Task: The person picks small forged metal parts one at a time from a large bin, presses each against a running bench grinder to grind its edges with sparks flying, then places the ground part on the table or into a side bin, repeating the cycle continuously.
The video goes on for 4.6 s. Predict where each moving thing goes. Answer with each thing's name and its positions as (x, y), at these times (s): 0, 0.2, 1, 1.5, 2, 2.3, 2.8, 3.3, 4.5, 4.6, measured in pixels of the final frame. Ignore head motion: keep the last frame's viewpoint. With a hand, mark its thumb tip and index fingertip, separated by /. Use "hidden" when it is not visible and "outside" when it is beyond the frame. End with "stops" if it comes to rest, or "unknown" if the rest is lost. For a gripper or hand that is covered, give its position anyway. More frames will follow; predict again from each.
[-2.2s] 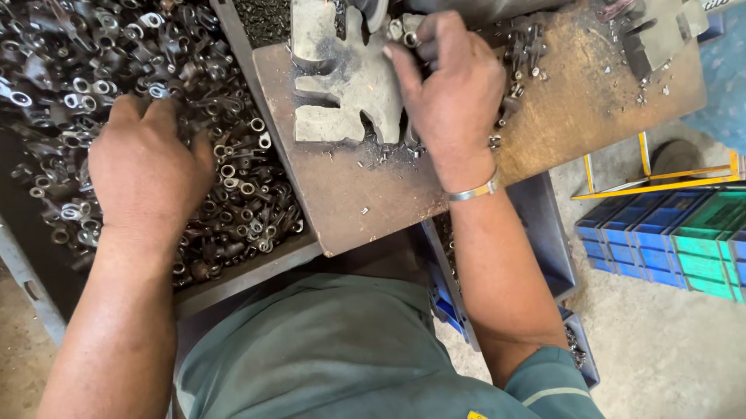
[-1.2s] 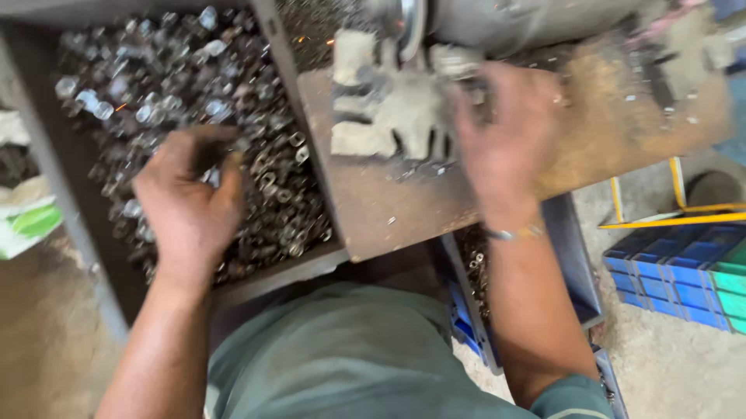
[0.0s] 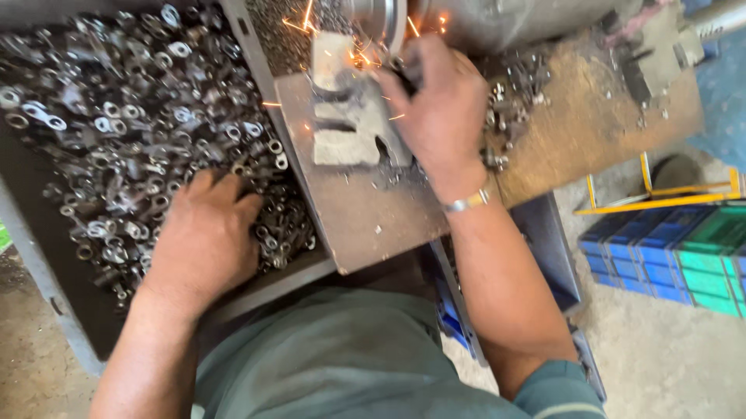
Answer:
small forged metal lever: (396, 64) (424, 76) hidden hidden hidden hidden hidden hidden hidden hidden
small forged metal lever: hidden hidden (400, 79) (410, 64) (485, 124) hidden hidden hidden hidden hidden
small forged metal lever: hidden hidden hidden hidden (213, 217) (340, 236) (403, 84) (401, 61) hidden hidden
left hand: (244, 231)/(255, 205) (251, 229)/(257, 199) (213, 202)/(192, 185) (172, 194)/(167, 185) (227, 212)/(205, 193) (325, 245)/(327, 223) (162, 201)/(126, 171) (138, 214)/(115, 199) (248, 211)/(213, 184) (248, 211)/(215, 185)
right hand: (375, 76)/(414, 61) (417, 94)/(450, 73) (388, 93)/(425, 76) (392, 76)/(435, 58) (451, 115)/(482, 106) (348, 247)/(356, 210) (393, 96)/(425, 65) (390, 73)/(427, 56) (389, 90)/(422, 79) (395, 86)/(426, 74)

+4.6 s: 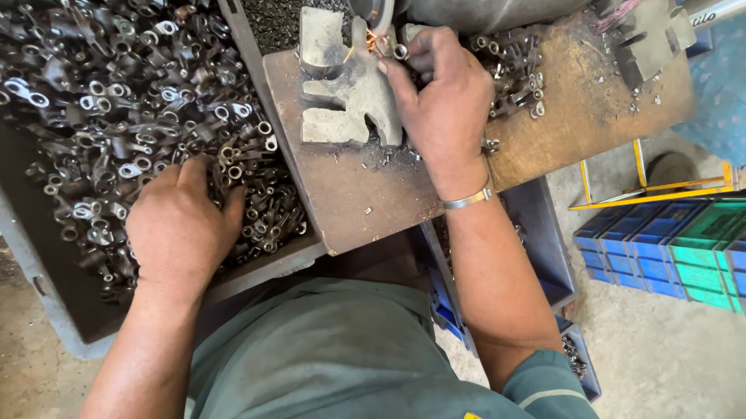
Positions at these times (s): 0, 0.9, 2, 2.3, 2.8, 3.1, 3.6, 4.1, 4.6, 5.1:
small forged metal lever: hidden (353, 228) (369, 40) hidden hidden hidden hidden hidden hidden hidden
small forged metal lever: hidden hidden (198, 217) (278, 211) (394, 52) (400, 42) (391, 43) (379, 44) hidden hidden
small forged metal lever: hidden hidden hidden hidden hidden hidden hidden (248, 205) (377, 133) (407, 56)
left hand: (238, 193)/(204, 165) (332, 210)/(337, 188) (210, 223)/(193, 212) (266, 224)/(263, 202) (262, 214)/(233, 206) (262, 219)/(233, 214) (236, 195)/(224, 185) (257, 205)/(253, 191) (291, 210)/(272, 169) (290, 326)/(290, 308)
right hand: (386, 63)/(418, 50) (347, 244)/(362, 203) (362, 59)/(402, 39) (333, 202)/(354, 155) (385, 67)/(415, 52) (391, 58)/(421, 47) (388, 57)/(423, 45) (374, 66)/(408, 44) (369, 146)/(386, 116) (392, 56)/(423, 50)

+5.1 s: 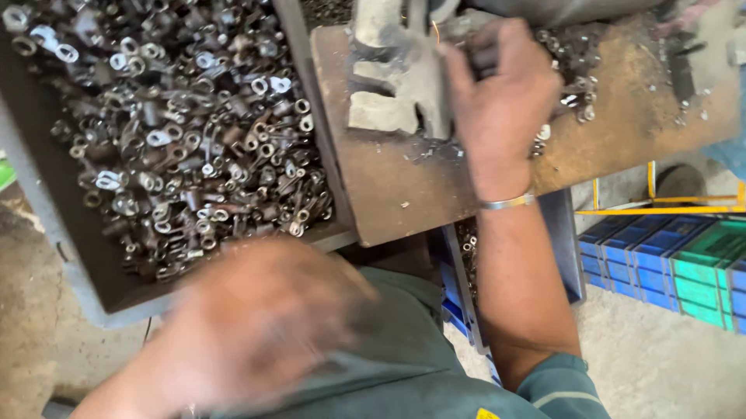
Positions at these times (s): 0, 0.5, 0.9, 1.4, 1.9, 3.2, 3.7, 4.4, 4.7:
small forged metal lever: (464, 47) (448, 33) (427, 15) (503, 145) hidden hidden hidden hidden hidden
small forged metal lever: hidden hidden hidden hidden hidden (341, 182) (441, 36) (436, 16) hidden
left hand: (326, 319)/(329, 303) outside (172, 92)/(148, 57) outside (350, 182)/(390, 157) (336, 181)/(339, 154) (289, 213)/(290, 198) (270, 222)/(276, 206) (308, 204)/(301, 200)
right hand: (447, 44)/(483, 41) (445, 51)/(484, 34) (427, 41)/(460, 32) (466, 111)/(498, 100) (401, 150)/(427, 126) (418, 148)/(457, 120) (430, 54)/(466, 36) (423, 33)/(461, 23) (439, 132)/(464, 109)

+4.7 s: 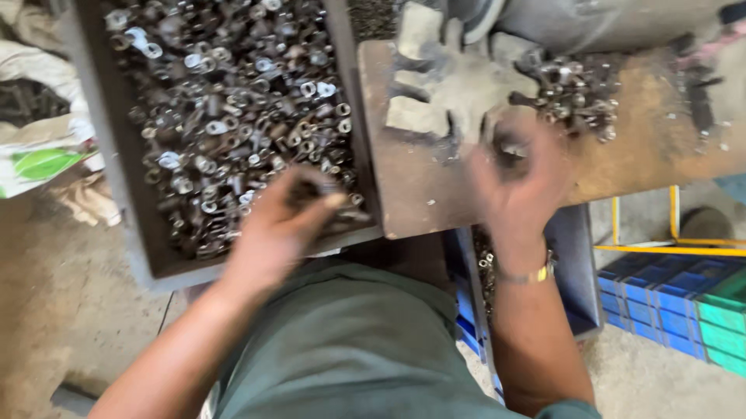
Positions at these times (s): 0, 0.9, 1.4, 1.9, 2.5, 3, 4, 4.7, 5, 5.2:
small forged metal lever: (340, 204) (477, 54) (483, 44) hidden hidden hidden hidden hidden hidden hidden
small forged metal lever: hidden hidden hidden (379, 206) (476, 61) (480, 43) hidden hidden hidden hidden
small forged metal lever: hidden hidden hidden hidden hidden hidden (425, 190) (478, 45) (472, 37) (526, 50)
small forged metal lever: hidden hidden hidden hidden hidden hidden hidden hidden (224, 125) (261, 136)
left hand: (339, 200)/(332, 197) (240, 197)/(248, 166) (216, 188)/(230, 176) (365, 199)/(364, 185) (258, 147)/(247, 121) (246, 160)/(237, 145) (390, 209)/(404, 194) (224, 142)/(209, 123) (228, 136)/(214, 124) (258, 151)/(244, 134)
right hand: (466, 140)/(491, 119) (465, 66)/(499, 60) (462, 53)/(503, 43) (399, 214)/(420, 175) (466, 72)/(497, 55) (472, 57)/(510, 48) (429, 200)/(445, 165) (468, 57)/(509, 53) (453, 54)/(492, 41) (508, 66)/(547, 51)

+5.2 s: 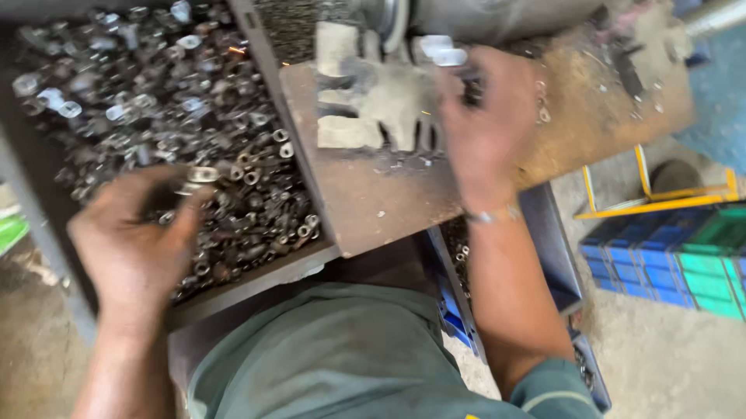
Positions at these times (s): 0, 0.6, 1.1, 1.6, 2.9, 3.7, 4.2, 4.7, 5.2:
small forged metal lever: (199, 178) (396, 87) (403, 55) (384, 71) hidden hidden hidden hidden hidden
small forged metal lever: hidden hidden hidden hidden (404, 60) (402, 50) (447, 49) hidden hidden
small forged metal lever: hidden hidden hidden hidden hidden hidden (160, 222) (394, 134) (401, 53)
left hand: (199, 194)/(182, 179) (213, 163)/(194, 124) (128, 184)/(121, 155) (134, 174)/(127, 162) (150, 210)/(113, 206) (146, 217)/(117, 212) (165, 228)/(157, 215) (310, 210)/(298, 176) (223, 188)/(192, 160)
right hand: (431, 69)/(462, 50) (391, 99)/(417, 76) (399, 66)/(432, 58) (389, 86)/(408, 75) (398, 69)/(430, 58) (396, 67)/(433, 51) (442, 73)/(471, 56) (385, 148)/(408, 127) (398, 66)/(428, 51)

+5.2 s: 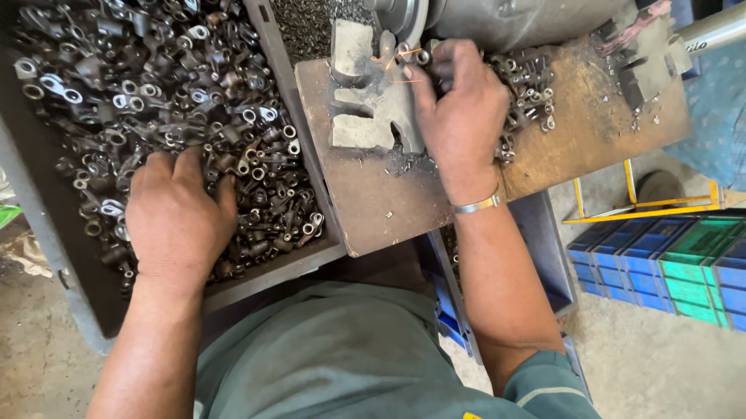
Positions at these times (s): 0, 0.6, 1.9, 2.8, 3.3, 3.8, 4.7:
small forged metal lever: (415, 55) (483, 82) hidden hidden hidden hidden hidden
small heap of forged metal parts: (525, 93) (525, 93) (525, 93) (525, 93) (519, 103) (503, 99) hidden
left hand: (227, 183)/(196, 153) (237, 192)/(204, 161) (202, 205)/(177, 196) (180, 207)/(164, 196) (503, 175)/(515, 100) (537, 157)/(535, 78) (379, 321)/(385, 299)
right hand: (411, 67)/(443, 54) (471, 90)/(502, 78) (408, 62)/(446, 50) (411, 106)/(423, 65) (552, 67)/(561, 39) (557, 94)/(540, 76) (519, 186)/(522, 170)

